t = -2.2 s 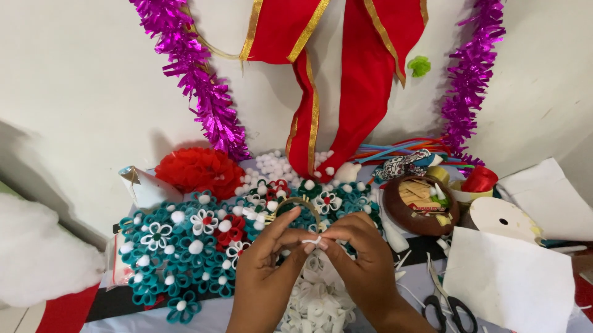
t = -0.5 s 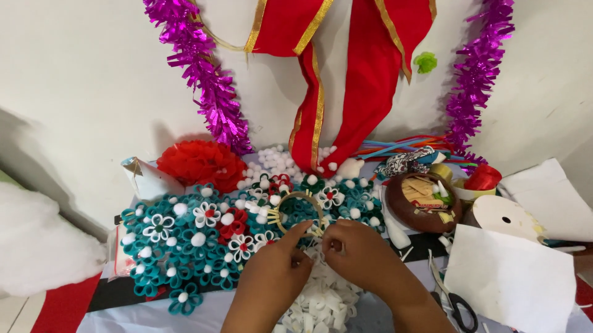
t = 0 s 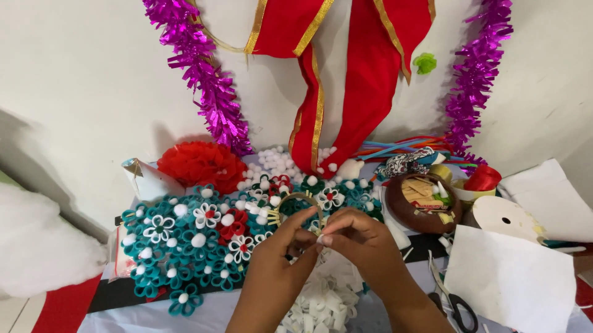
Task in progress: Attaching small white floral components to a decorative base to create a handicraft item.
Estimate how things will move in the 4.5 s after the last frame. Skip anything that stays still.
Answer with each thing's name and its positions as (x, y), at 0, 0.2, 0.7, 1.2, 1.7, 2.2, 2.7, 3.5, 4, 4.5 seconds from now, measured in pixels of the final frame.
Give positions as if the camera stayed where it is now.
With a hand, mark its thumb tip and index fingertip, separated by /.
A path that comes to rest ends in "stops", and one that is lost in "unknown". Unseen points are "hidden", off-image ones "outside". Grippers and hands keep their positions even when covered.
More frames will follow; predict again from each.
small white felt strip: (320, 240) (313, 238) (311, 239) (309, 238) (312, 235) (297, 231) (301, 233) (308, 235) stops
left hand: (320, 243)/(318, 206) (306, 235)/(294, 198) (308, 233)/(293, 202) (300, 228)/(289, 202) (313, 234)/(303, 206) (297, 232)/(290, 203) (300, 235)/(297, 206) (303, 233)/(299, 204) stops
right hand: (325, 235)/(326, 236) (317, 247)/(315, 244) (313, 246)/(309, 242) (321, 239)/(318, 234) (316, 237)/(318, 238) (331, 221)/(325, 223) (334, 219)/(325, 227) (319, 234)/(317, 235) (318, 232)/(316, 236) (318, 230)/(314, 222)

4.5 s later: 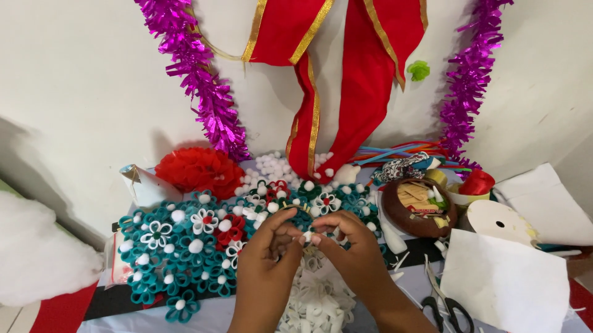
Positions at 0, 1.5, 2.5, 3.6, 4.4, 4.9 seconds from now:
small white felt strip: (307, 237) (313, 243) (301, 253) hidden hidden hidden
left hand: (301, 235)/(298, 210) (307, 238)/(314, 218) (296, 236)/(297, 214) (309, 250)/(317, 232) (330, 253)/(333, 259) (317, 253)/(324, 249)
right hand: (314, 234)/(311, 226) (318, 235)/(312, 245) (337, 224)/(327, 234) (332, 250)/(327, 257) (326, 247)/(321, 248) (334, 234)/(326, 229)

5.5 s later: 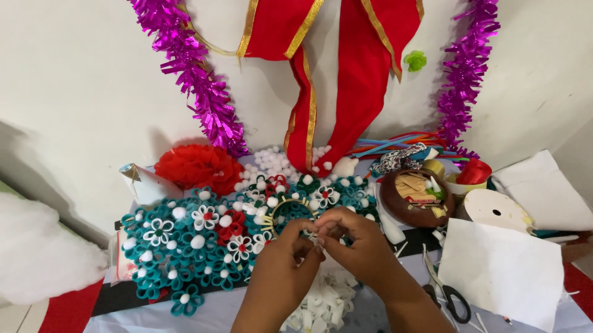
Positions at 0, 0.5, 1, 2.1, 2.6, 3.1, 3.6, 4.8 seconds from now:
small white felt strip: (314, 239) (312, 240) (313, 240) (297, 224) (276, 217) (275, 220) (307, 232) (312, 236)
left hand: (318, 247)/(322, 232) (318, 244)/(311, 203) (313, 245)/(308, 195) (293, 226)/(285, 194) (274, 219)/(263, 196) (273, 220)/(264, 197) (301, 227)/(288, 197) (308, 230)/(292, 197)
right hand: (319, 233)/(315, 227) (317, 238)/(313, 224) (313, 243)/(308, 224) (323, 220)/(323, 232) (317, 228)/(316, 237) (333, 218)/(328, 225) (320, 228)/(318, 233) (316, 231)/(315, 238)

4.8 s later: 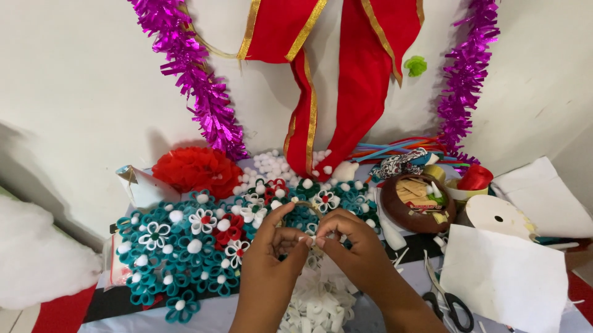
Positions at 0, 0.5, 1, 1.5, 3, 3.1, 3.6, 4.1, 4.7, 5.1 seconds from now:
small white felt strip: (312, 240) (311, 241) (305, 234) (303, 232) (306, 233) (306, 233) (314, 231) hidden hidden hidden
left hand: (308, 235)/(292, 201) (309, 237)/(293, 201) (308, 233)/(294, 203) (304, 233)/(292, 204) (307, 231)/(297, 203) (309, 232)/(297, 202) (307, 233)/(298, 203) (304, 248)/(306, 218) (297, 262)/(303, 249) (307, 245)/(316, 225)
right hand: (316, 236)/(315, 243) (315, 235)/(314, 242) (316, 232)/(317, 235) (317, 232)/(312, 230) (314, 234)/(310, 231) (316, 234)/(311, 232) (320, 230)/(314, 225) (328, 242)/(322, 251) (334, 267)/(323, 268) (322, 245)/(320, 246)

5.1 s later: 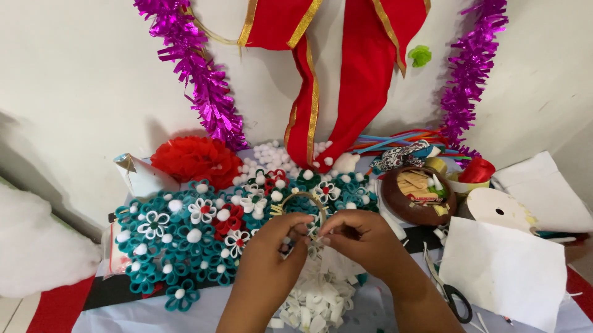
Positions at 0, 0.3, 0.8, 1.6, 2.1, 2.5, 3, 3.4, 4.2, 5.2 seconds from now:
roll of yellow double-sided tape: (303, 214) (303, 214) (303, 214) (303, 214) (303, 214) (301, 213) (305, 211) (318, 199) (309, 209) (309, 209)
small white felt strip: (315, 238) (321, 238) (315, 234) (309, 230) (314, 229) (293, 218) (296, 219) (297, 221) (306, 229) (309, 243)
left hand: (306, 236)/(315, 217) (324, 240)/(327, 214) (304, 233)/(301, 201) (300, 230)/(302, 203) (309, 229)/(304, 200) (289, 218)/(279, 195) (291, 220)/(284, 196) (292, 221)/(288, 196) (300, 229)/(293, 196) (305, 240)/(296, 198)
right hand: (321, 236)/(320, 237) (321, 234)/(321, 235) (320, 236)/(317, 235) (317, 235)/(314, 230) (319, 230)/(320, 225) (316, 233)/(317, 246) (327, 222)/(324, 235) (337, 215)/(330, 224) (320, 228)/(317, 238) (312, 238)/(313, 248)

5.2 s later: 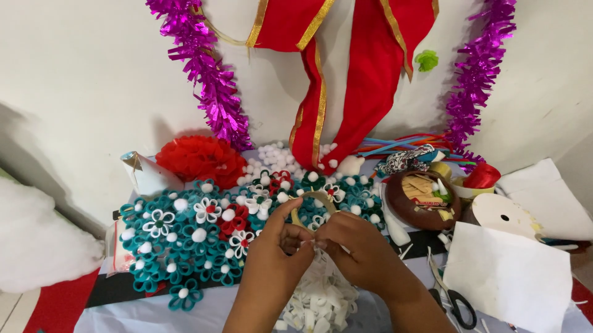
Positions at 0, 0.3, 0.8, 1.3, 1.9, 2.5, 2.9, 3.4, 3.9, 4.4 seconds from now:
small white felt strip: (315, 244) (312, 243) (309, 229) (316, 228) (315, 232) (306, 228) (310, 232) (320, 234) (322, 237) (334, 251)
left hand: (311, 241)/(301, 199) (314, 241)/(302, 198) (305, 228)/(299, 196) (313, 230)/(308, 201) (310, 229)/(312, 199) (308, 225)/(304, 196) (313, 231)/(306, 197) (317, 230)/(325, 227) (323, 235)/(328, 226) (330, 249)/(337, 242)
right hand: (318, 239)/(318, 249) (314, 239)/(318, 245) (323, 228)/(319, 221) (321, 230)/(316, 220) (320, 235)/(315, 222) (326, 227)/(322, 228) (327, 225)/(320, 228) (329, 225)/(319, 235) (331, 232)/(329, 222) (357, 209)/(346, 205)

